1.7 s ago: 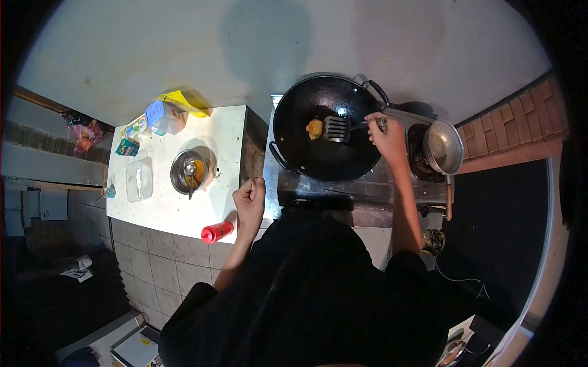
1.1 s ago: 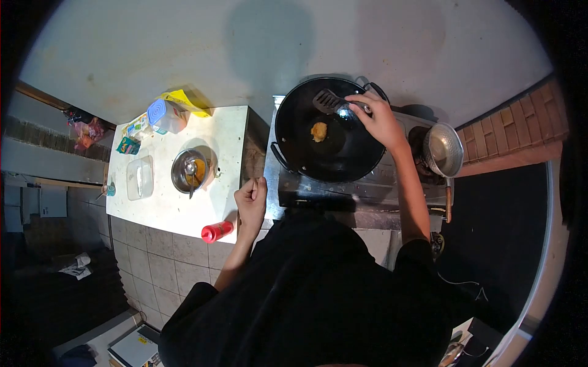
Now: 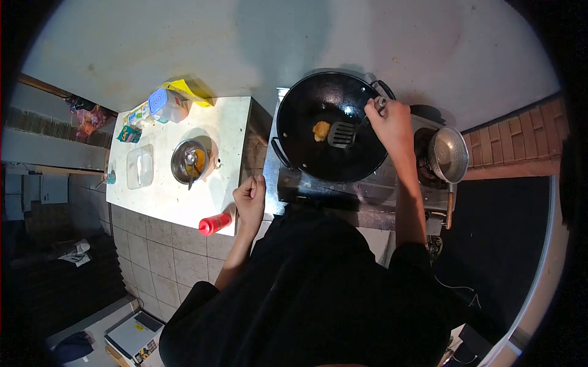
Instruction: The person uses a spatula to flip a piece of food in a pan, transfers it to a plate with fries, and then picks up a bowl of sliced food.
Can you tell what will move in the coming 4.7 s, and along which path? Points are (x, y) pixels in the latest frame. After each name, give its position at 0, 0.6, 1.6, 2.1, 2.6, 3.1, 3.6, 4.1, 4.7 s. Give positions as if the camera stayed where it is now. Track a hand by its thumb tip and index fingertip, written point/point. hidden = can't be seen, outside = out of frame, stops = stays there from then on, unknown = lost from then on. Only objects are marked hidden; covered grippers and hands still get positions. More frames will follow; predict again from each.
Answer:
slotted metal spatula: (355, 127) (349, 119) (345, 115) (351, 117) (367, 123) (374, 120) (375, 140) (359, 159) (367, 132)
golden fried food piece: (321, 130) (316, 128) (310, 125) (322, 130) (335, 132) stops
right hand: (370, 101)/(379, 111) (368, 97)/(375, 108) (363, 92)/(368, 101) (370, 99)/(373, 106) (392, 105)/(393, 117) (396, 111)/(398, 112) (408, 152)/(401, 148) (403, 188)/(389, 180) (385, 129)/(389, 128)

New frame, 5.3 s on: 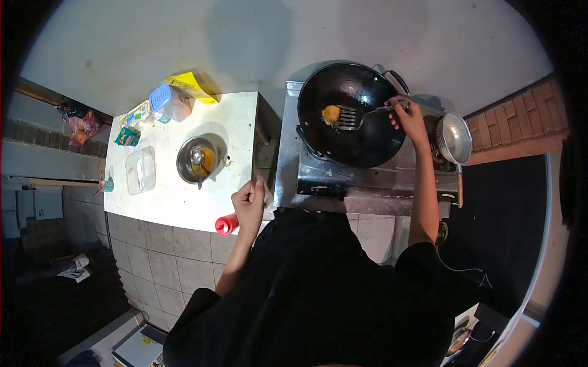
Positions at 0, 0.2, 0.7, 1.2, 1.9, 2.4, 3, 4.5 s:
slotted metal spatula: (364, 115) (358, 114) (356, 118) (368, 126) (362, 117) (374, 123) (381, 111) (379, 115)
golden fried food piece: (331, 115) (323, 111) (326, 113) (343, 126) (330, 121) (339, 121) stops
left hand: (261, 180)/(252, 202) (253, 186)/(243, 206) (246, 188)/(237, 209) (246, 189)/(238, 209) (245, 183)/(237, 204) (251, 178)/(241, 199) (288, 188)/(279, 210) (330, 198)/(326, 222)
right hand: (392, 101)/(388, 106) (391, 105)/(383, 109) (392, 111)/(382, 113) (394, 113)/(389, 116) (389, 100)/(386, 105) (395, 104)/(395, 110) (395, 107)/(393, 105) (403, 81)/(399, 91)

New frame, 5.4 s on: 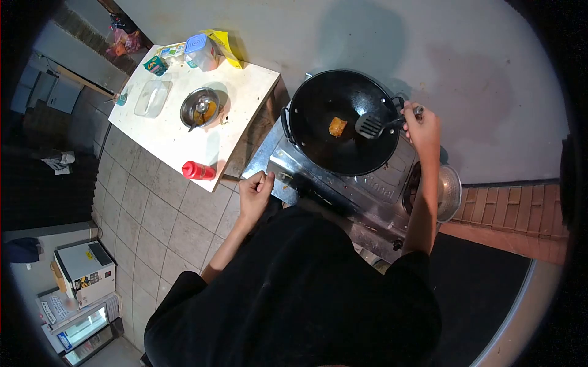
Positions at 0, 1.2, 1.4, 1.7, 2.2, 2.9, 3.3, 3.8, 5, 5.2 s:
slotted metal spatula: (385, 124) (351, 126) (354, 128) (353, 130) (352, 131) (349, 135) (353, 139) (364, 136) (350, 124) (349, 133)
golden fried food piece: (337, 127) (320, 117) (323, 118) (323, 118) (326, 114) (323, 123) (328, 131) (333, 133) (321, 118) (318, 125)
left hand: (272, 173)/(260, 192) (303, 195)/(296, 195) stops
right hand: (407, 103)/(405, 115) (379, 120)/(372, 123) (378, 124)/(371, 127) (373, 131)/(367, 135) (364, 140)/(360, 144) (360, 148)/(359, 150) (364, 155)/(363, 156) (379, 129)/(383, 142) (372, 129)/(370, 137) (370, 145)/(367, 152)

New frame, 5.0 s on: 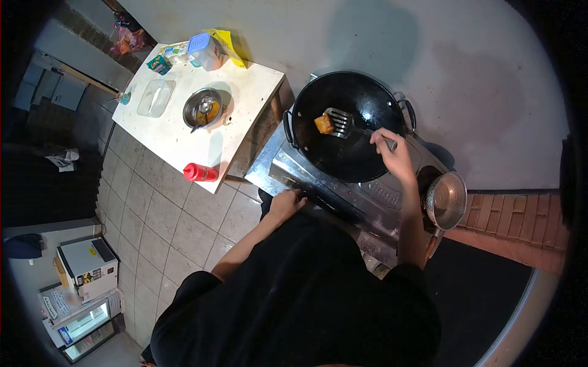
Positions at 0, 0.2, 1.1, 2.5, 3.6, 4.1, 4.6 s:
slotted metal spatula: (355, 129) (354, 139) (344, 162) (345, 168) (348, 168) (348, 169) (355, 174)
golden fried food piece: (324, 124) (321, 131) (316, 141) (326, 151) (328, 152) (328, 155) (335, 161)
left hand: (306, 200)/(300, 196) (306, 199)/(299, 196) (306, 199)/(300, 198) (307, 200)/(299, 197) (306, 201)/(300, 197) (308, 198)/(296, 201) (275, 192)/(269, 198)
right hand: (377, 136)/(375, 143) (375, 151)/(372, 159) (361, 188)/(354, 188) (364, 200)/(356, 201) (362, 199)/(356, 201) (361, 202)/(356, 204) (371, 205)/(368, 206)

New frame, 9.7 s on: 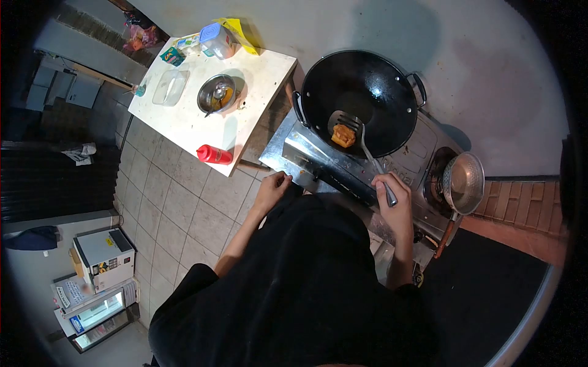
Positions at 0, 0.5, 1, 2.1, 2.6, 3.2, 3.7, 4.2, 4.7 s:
slotted metal spatula: (367, 150) (371, 144) (372, 137) (367, 139) (373, 144) stops
right hand: (381, 183)/(379, 182) (394, 165)/(389, 170) (405, 145)/(396, 149) (396, 151)/(389, 155) (396, 165)/(391, 170) (397, 169)/(393, 172) stops

